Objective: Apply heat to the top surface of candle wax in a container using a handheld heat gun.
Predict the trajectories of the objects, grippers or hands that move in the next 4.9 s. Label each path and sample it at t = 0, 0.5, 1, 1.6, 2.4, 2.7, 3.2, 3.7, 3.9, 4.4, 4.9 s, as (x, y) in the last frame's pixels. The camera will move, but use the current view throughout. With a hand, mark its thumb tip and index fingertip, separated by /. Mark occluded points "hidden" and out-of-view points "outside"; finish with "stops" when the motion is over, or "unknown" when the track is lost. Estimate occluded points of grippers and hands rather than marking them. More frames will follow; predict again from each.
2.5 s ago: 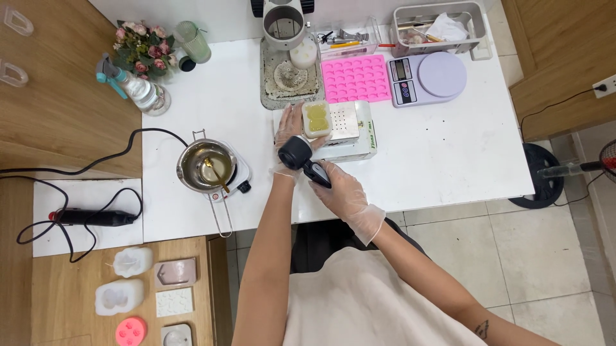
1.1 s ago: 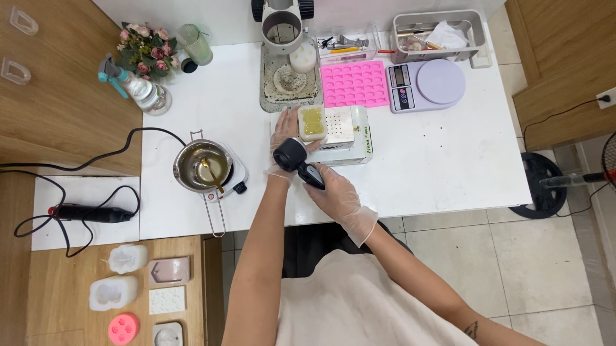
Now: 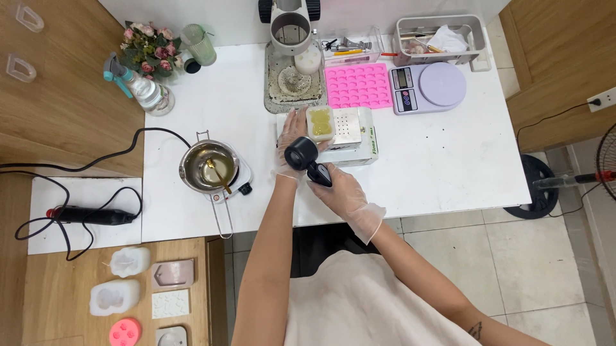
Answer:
black handheld heat gun: (308, 161) (308, 160) (307, 161) (309, 160) (309, 160) (309, 160) (310, 160) (309, 161) (310, 161) (314, 160) (320, 156)
left hand: (333, 149)/(306, 109) (333, 149)/(308, 107) (332, 147)/(306, 107) (329, 148)/(307, 107) (331, 148)/(307, 108) (330, 147)/(306, 108) (330, 146)/(306, 108) (330, 147)/(305, 107) (331, 147)/(305, 106) (331, 149)/(309, 108) (307, 146)/(303, 108)

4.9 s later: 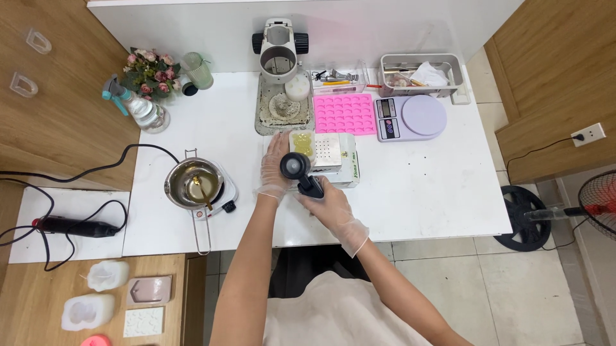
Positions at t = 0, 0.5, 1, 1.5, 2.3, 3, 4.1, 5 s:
black handheld heat gun: (300, 175) (316, 152) (344, 106) (333, 143) (339, 127) (357, 139) (354, 134) (350, 139)
left hand: (292, 166)/(288, 130) (311, 170)/(292, 130) stops
right hand: (295, 201)/(311, 187) (309, 166)/(318, 165) (330, 121)/(341, 129) (329, 155)/(341, 163) (333, 137)/(340, 148) (351, 149)/(361, 160) (350, 142)/(356, 152) (347, 150)/(354, 157)

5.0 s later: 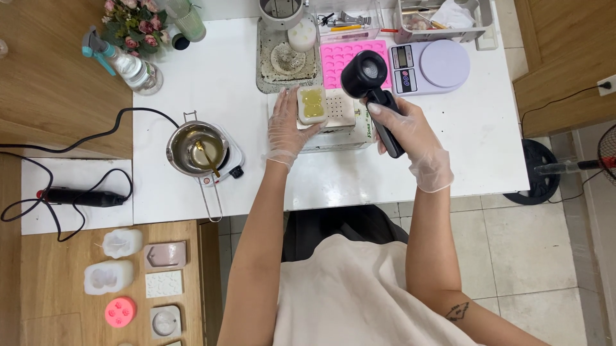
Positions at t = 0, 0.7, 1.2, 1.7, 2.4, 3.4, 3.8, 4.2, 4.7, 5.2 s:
black handheld heat gun: (372, 93) (353, 104) (360, 93) (360, 107) (349, 99) (348, 100) (354, 95) (356, 96) (356, 96) (348, 103)
right hand: (370, 107)/(376, 115) (350, 121)/(356, 121) (355, 112)/(361, 109) (361, 126)/(364, 122) (346, 120)/(350, 118) (345, 117)/(352, 118) (349, 109)/(355, 116) (352, 110)/(360, 116) (350, 111)/(357, 114) (342, 122)/(349, 120)

